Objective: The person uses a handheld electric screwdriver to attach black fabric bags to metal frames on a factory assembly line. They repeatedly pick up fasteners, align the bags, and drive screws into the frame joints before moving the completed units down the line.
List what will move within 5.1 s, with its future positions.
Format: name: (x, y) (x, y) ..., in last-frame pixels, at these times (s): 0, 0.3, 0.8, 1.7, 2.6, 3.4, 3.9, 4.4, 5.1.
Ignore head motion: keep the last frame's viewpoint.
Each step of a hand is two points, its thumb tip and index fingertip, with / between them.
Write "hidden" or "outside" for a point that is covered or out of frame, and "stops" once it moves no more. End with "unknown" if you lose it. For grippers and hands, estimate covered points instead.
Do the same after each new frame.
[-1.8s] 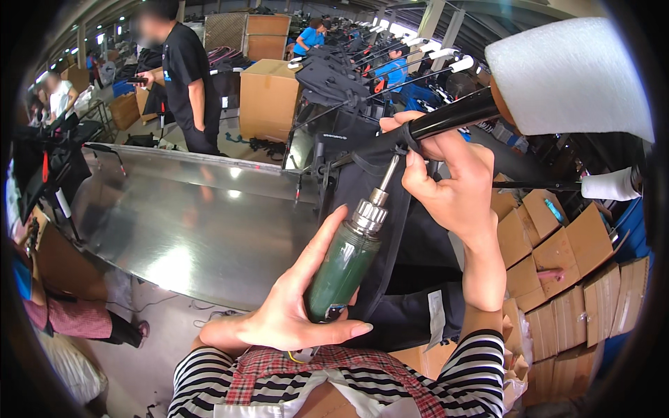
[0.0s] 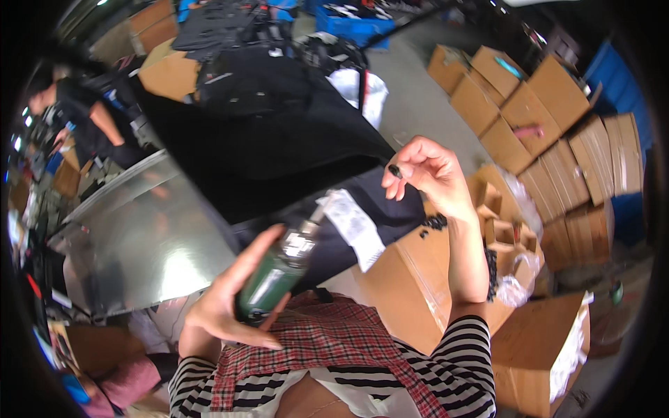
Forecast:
green electric screwdriver: (276, 277) (242, 281) (222, 278) (102, 242) (119, 205) (119, 141) (118, 153) (173, 213) (190, 206)
black stroller frame with fabric bag: (282, 146) (282, 146) (282, 146) (282, 146) (269, 138) (265, 142) (260, 150) (260, 157) (268, 154)
small black plastic fastener: (395, 170) (303, 168) (274, 169) (68, 136) (82, 91) (77, 52) (74, 63) (154, 99) (156, 94)
left hand: (277, 350)/(273, 228) (264, 352)/(247, 226) (243, 347)/(224, 225) (110, 294)/(104, 201) (124, 238)/(120, 163) (138, 148)/(99, 108) (142, 168)/(97, 121) (211, 257)/(157, 168) (217, 234)/(178, 157)
right hand: (402, 166)/(399, 165) (306, 153)/(305, 160) (272, 158)/(275, 168) (140, 185)/(140, 178) (149, 116)/(142, 94) (171, 97)/(172, 89) (154, 96)/(145, 75) (165, 94)/(152, 71) (169, 91)/(156, 71)

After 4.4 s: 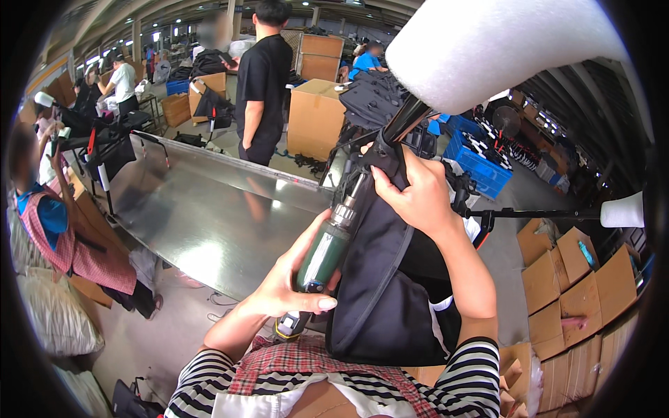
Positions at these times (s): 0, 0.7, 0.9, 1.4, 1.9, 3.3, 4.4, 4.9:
green electric screwdriver: (323, 256) (343, 263) (347, 266) (274, 287) (245, 333) (304, 285) (293, 330) (311, 347)
black stroller frame with fabric bag: (392, 256) (400, 258) (404, 256) (408, 246) (305, 221) (148, 157) stops
black stroller frame with fabric bag: (371, 104) (371, 104) (371, 104) (371, 104) (371, 104) (380, 125) (401, 222) (409, 241)
left hand: (336, 308)/(325, 212) (357, 297)/(349, 219) (352, 291)/(360, 229) (271, 297)/(283, 266) (249, 308)/(252, 308) (312, 288)/(306, 289) (298, 342)/(300, 325) (310, 354)/(310, 346)
right hand: (376, 170)/(379, 146) (379, 170)/(381, 148) (380, 171)/(383, 153) (507, 218)/(511, 215) (394, 203)/(404, 180) (423, 140)/(421, 145) (397, 288)/(405, 281) (434, 352)/(441, 347)

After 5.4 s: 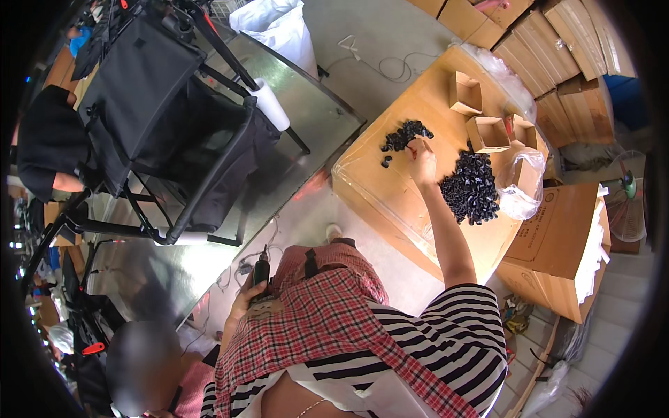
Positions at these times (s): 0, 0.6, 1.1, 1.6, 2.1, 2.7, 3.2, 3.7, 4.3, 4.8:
green electric screwdriver: (260, 272) (262, 275) (262, 277) (283, 270) (295, 276) (287, 272) (255, 269) (187, 294) (127, 315) (102, 271)
black stroller frame with fabric bag: (167, 120) (167, 120) (167, 120) (167, 120) (167, 120) (167, 120) (167, 120) (167, 120) (152, 112) (96, 171)
small black plastic fastener: hidden hidden hidden hidden hidden hidden (296, 140) (157, 187) (81, 261) (68, 218)
small metal screw: hidden hidden hidden (344, 183) (327, 217) (312, 210) (261, 188) hidden hidden hidden
left hand: (265, 283)/(262, 268) (268, 285)/(265, 271) (269, 288)/(264, 273) (291, 305)/(285, 243) (309, 312)/(300, 247) (301, 309)/(292, 243) (278, 312)/(251, 228) (217, 335)/(172, 250) (145, 349)/(115, 279) (111, 304)/(98, 242)
right hand: (408, 150)/(411, 145) (412, 152)/(411, 146) (413, 151)/(416, 148) (352, 187)/(350, 188) (331, 204)/(327, 210) (379, 168)/(379, 164) (302, 149)/(296, 135) (168, 193)/(152, 184) (109, 109)/(96, 107) (138, 228)/(126, 220)

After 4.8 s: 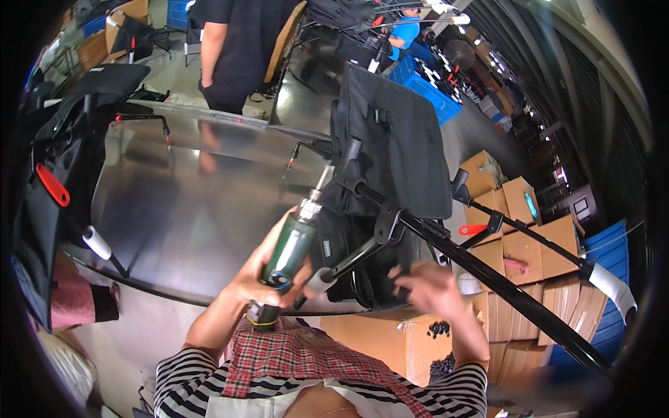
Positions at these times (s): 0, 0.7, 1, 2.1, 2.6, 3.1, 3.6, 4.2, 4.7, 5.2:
green electric screwdriver: (290, 251) (333, 269) (337, 274) (327, 333) outside (325, 403) (335, 371) (326, 373) (353, 403) (412, 409)
black stroller frame with fabric bag: (387, 188) (387, 188) (387, 188) (466, 221) (411, 292) (408, 292) (401, 257) (445, 321) (439, 325) (443, 318)
small black plastic fastener: (332, 162) (382, 186) (393, 189) (356, 207) (408, 406) (354, 331) (392, 261) (374, 265) (444, 306) (525, 319)
left hand: (282, 302)/(300, 214) (326, 313)/(352, 230) (326, 319)/(361, 233) (334, 383)/(323, 283) outside/(334, 384) outside/(326, 370) (334, 405)/(337, 330) (329, 412)/(325, 324) outside/(352, 352) outside/(420, 347)
right hand: (399, 290)/(393, 273) (341, 369)/(310, 345) (352, 371)/(318, 351) (510, 150)/(549, 108) (405, 365)/(410, 314) (442, 271)/(456, 250) (376, 283)/(394, 256) (541, 296)/(554, 273) (511, 338)/(547, 302) (541, 298)/(562, 286)

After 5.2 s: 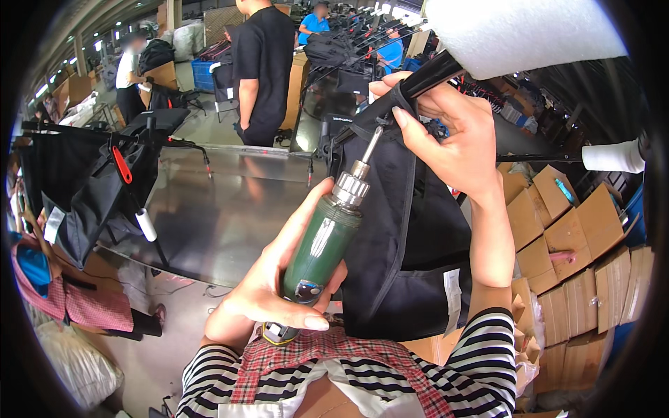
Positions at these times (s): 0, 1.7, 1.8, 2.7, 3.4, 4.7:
green electric screwdriver: (320, 251) (359, 283) (367, 289) (330, 310) (235, 232) (268, 206)
black stroller frame with fabric bag: (402, 225) (388, 233) (388, 233) (388, 233) (388, 233) (394, 219)
small black plastic fastener: hidden hidden (483, 304) (423, 242) (263, 94) (281, 69)
left hand: (326, 329)/(321, 185) (340, 341)/(369, 272) (355, 345)/(373, 258) (309, 373)/(352, 268) (220, 291)/(249, 176) (268, 248)/(270, 161)
right hand: (403, 111)/(390, 81) (463, 323)/(466, 321) (480, 307)/(480, 306) (427, 237)/(427, 235) (287, 270)/(280, 251) (330, 138)/(336, 118)

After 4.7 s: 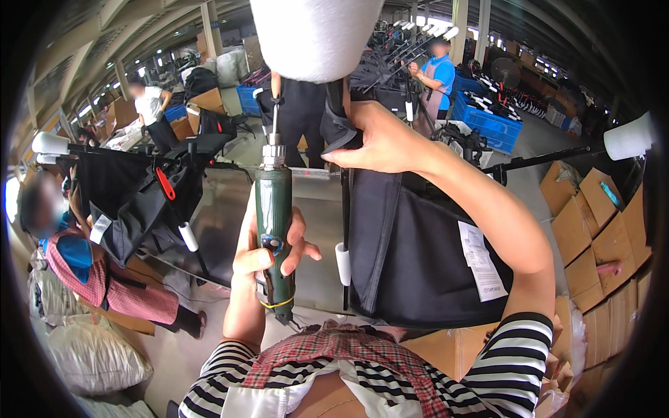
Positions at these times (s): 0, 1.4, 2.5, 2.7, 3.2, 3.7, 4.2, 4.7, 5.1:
green electric screwdriver: (274, 219) (297, 199) (335, 247) (334, 252) (313, 312) (285, 345) (282, 318) (333, 293) (347, 279)
black stroller frame with fabric bag: (418, 235) (405, 239) (408, 245) (409, 247) (421, 235) (376, 228) (204, 210) (220, 213) (220, 213)
black stroller frame with fabric bag: hidden (359, 90) (359, 90) (359, 90) (359, 90) (359, 90) (359, 90) (359, 90) (405, 74)
small black plastic fastener: (277, 100) (286, 87) (354, 145) (354, 145) hidden hidden hidden hidden hidden
left hand: (267, 255)/(281, 181) (325, 236)/(284, 149) (357, 284)/(337, 198) (339, 284)/(343, 201) (318, 327)/(325, 294) (309, 341)/(305, 319) (290, 330)/(286, 309) (341, 296)/(330, 292) (361, 276)/(344, 281)
right hand: (331, 158)/(336, 139) (359, 143)/(360, 124) (367, 146)/(367, 130) (368, 150)/(366, 124) (511, 240)/(520, 226) (446, 175)/(453, 148) (264, 186)/(278, 147) (411, 163)/(420, 160) (436, 113)/(437, 119)

